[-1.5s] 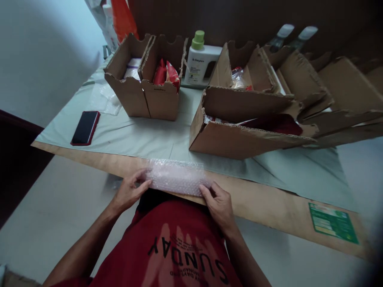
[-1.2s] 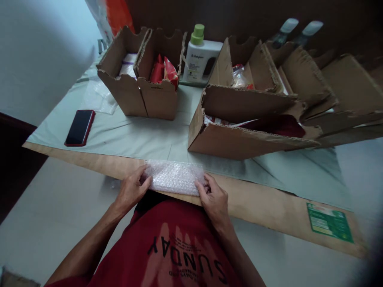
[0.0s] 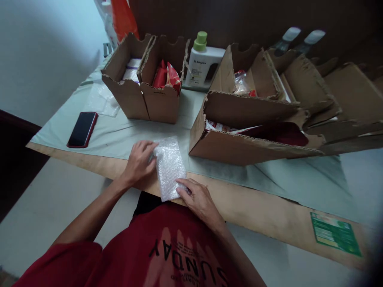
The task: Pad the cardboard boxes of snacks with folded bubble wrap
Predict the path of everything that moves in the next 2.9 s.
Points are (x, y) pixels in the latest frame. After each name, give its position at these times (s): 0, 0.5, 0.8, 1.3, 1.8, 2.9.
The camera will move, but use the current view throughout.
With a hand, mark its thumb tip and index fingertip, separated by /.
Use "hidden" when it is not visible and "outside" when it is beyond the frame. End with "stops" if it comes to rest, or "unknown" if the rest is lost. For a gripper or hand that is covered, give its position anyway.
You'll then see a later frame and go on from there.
clear bubble wrap sheet: (170, 168) (172, 165) (173, 162) (176, 165) (175, 172) (189, 199)
left hand: (154, 157)/(160, 144) (162, 189)/(170, 185) (162, 175)/(167, 168) (164, 172)/(168, 165) (164, 187)/(168, 174) (179, 205)/(189, 187)
right hand: (179, 188)/(174, 181) (183, 185)/(179, 182) (184, 186)/(185, 165) (184, 177)/(184, 165) (180, 182)/(172, 177) (190, 218)/(191, 175)

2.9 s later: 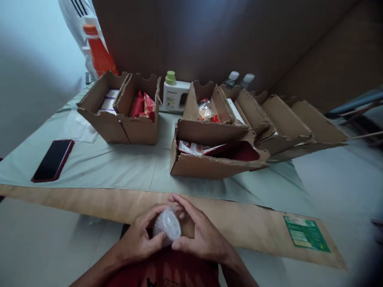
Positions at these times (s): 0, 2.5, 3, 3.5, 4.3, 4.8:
clear bubble wrap sheet: (168, 225) (167, 112) stops
cardboard box with maroon and white snack pouches: (217, 151) (217, 151) (216, 154) (231, 153) (191, 160) (185, 151)
left hand: (160, 232)/(169, 209) (168, 184)/(174, 177) (192, 178)/(177, 152) (191, 180)/(173, 144) (163, 179)/(146, 155) (182, 189)/(166, 154)

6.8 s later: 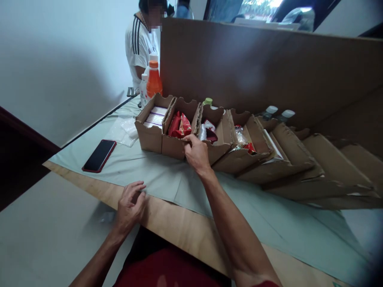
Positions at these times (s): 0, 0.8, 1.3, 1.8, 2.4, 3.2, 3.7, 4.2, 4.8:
cardboard box with red snack bags: (179, 130) (206, 195) (233, 177) stops
long clear bubble wrap strip: (126, 131) (126, 131) (126, 131) (127, 135) (128, 151) (189, 208) (200, 219) (210, 219) (205, 218)
left hand: (142, 191)/(145, 187) (167, 201)/(159, 177) (189, 186)/(192, 174) (126, 145)/(130, 142) (124, 160)/(124, 160) (168, 207)/(173, 203) (161, 198)/(162, 190) (165, 202)/(163, 191) (179, 209)/(181, 203)
right hand: (184, 142)/(180, 140) (225, 241)/(236, 215) (243, 203)/(242, 196) (235, 218)/(237, 209) (232, 219)/(231, 212) (183, 226)/(175, 219) (261, 255)/(260, 244) (253, 237)/(255, 230) (196, 224)/(194, 212)

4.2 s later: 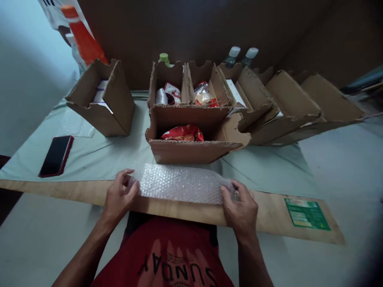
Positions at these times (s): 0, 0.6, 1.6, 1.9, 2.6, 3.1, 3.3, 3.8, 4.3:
long clear bubble wrap strip: (182, 183) (184, 184) (178, 193) (180, 198) (129, 185) (121, 169) (127, 167) (122, 169) (122, 168)
left hand: (137, 181)/(134, 172) (155, 183)/(157, 178) (134, 181)/(133, 171) (134, 181)/(136, 181) (131, 143)/(135, 132) (118, 194)/(122, 183) (123, 183)/(124, 170) (122, 199)/(127, 182) (127, 191)/(128, 179)
right hand: (222, 186)/(224, 180) (174, 191)/(170, 182) (219, 192)/(217, 189) (218, 198)/(214, 187) (151, 214)/(144, 207) (152, 196)/(147, 188) (153, 199)/(147, 189) (145, 191)/(136, 191) (145, 186)/(139, 182)

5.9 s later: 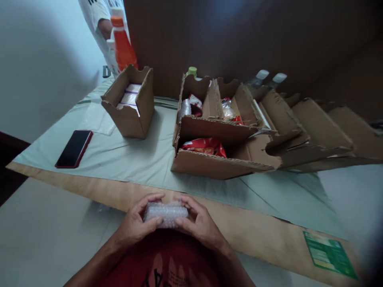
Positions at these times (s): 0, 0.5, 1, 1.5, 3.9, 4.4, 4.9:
cardboard box with red snack bags: (217, 150) (217, 150) (214, 154) (210, 153) (166, 151) (160, 114) (164, 105)
long clear bubble wrap strip: (166, 214) (268, 144) hidden hidden (168, 174) hidden hidden
left hand: (160, 217)/(162, 197) (171, 171)/(169, 155) (176, 173)/(175, 159) (175, 175)/(174, 162) unknown
right hand: (175, 219)/(173, 199) (276, 149)/(275, 141) (238, 152)/(235, 156) unknown

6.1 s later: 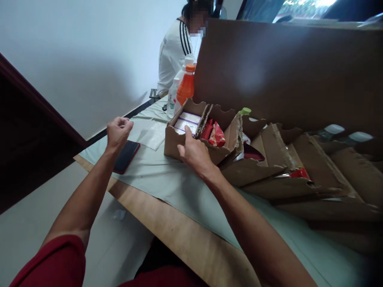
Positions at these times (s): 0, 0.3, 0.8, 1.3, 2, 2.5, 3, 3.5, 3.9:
cardboard box with white and purple packs: (186, 129) (182, 131) (224, 212) (250, 208) (257, 202) stops
clear bubble wrap strip: (139, 130) (145, 151) (162, 209) (192, 209) (221, 271) (249, 266) (244, 259) (244, 274) (258, 277)
right hand: (182, 145)/(185, 129) (177, 148)/(175, 147) (304, 238)/(296, 227) (279, 246)/(281, 230) (242, 285)/(243, 250) (283, 278)/(272, 256) outside (281, 284)/(273, 275) outside

